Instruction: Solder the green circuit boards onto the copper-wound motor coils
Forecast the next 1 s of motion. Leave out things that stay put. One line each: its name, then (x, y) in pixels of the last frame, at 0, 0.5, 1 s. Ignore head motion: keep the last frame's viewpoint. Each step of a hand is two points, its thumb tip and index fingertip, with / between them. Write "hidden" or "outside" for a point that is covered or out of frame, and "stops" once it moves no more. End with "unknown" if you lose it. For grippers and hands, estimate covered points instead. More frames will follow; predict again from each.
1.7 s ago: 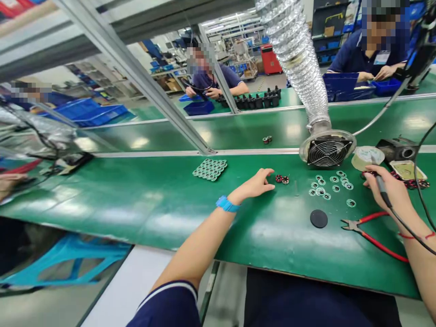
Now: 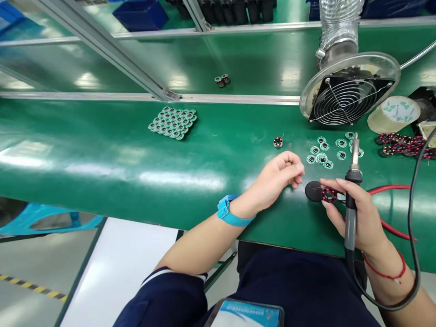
left hand: (307, 169)/(300, 171) (306, 166)/(299, 174) (313, 178)/(305, 183)
right hand: (324, 205)/(333, 182) (321, 207)/(325, 188) (326, 202)/(341, 179)

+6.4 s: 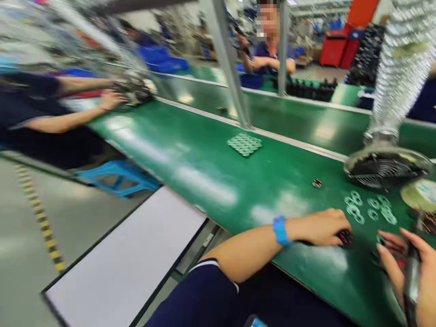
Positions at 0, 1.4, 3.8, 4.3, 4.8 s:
soldering iron: hidden (372, 242) hidden hidden (390, 251)
left hand: (346, 246)/(350, 240) (348, 234)/(349, 237) (342, 229)/(345, 233) stops

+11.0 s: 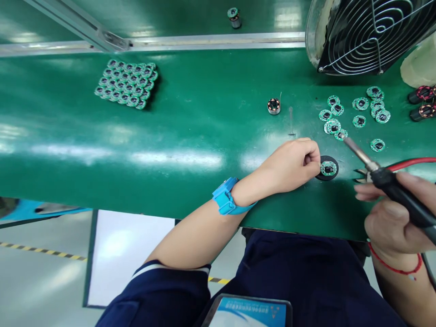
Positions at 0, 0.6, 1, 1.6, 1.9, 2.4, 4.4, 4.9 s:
soldering iron: (392, 184) (354, 181) (352, 181) (349, 173) (353, 175) (362, 187) hidden (378, 188)
left hand: (313, 165)/(315, 171) (313, 164)/(316, 172) (312, 165)/(315, 172) (311, 177)/(317, 173) (318, 168)/(320, 172) (326, 169)/(325, 174) (315, 166)/(317, 173) (313, 165)/(315, 173)
right hand: (379, 203)/(409, 175) (329, 179)/(332, 151) (329, 179)/(330, 152) (324, 177)/(328, 155) (326, 181)/(332, 151) (338, 184)/(340, 160) unknown

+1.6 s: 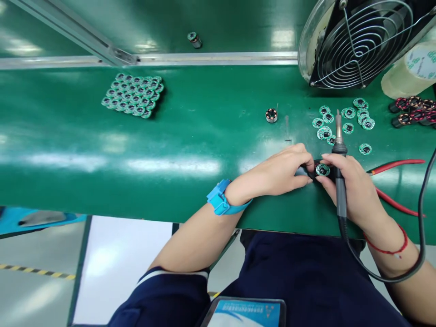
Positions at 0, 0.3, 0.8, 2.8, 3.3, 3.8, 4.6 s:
soldering iron: (340, 174) (343, 175) (351, 186) hidden (363, 184) (369, 165) (355, 172)
left hand: (306, 179)/(312, 175) (312, 171)/(314, 174) (320, 171)/(319, 176) (309, 168)/(311, 175) stops
right hand: (318, 179)/(320, 158) (320, 182)/(324, 154) (331, 184)/(330, 161) unknown

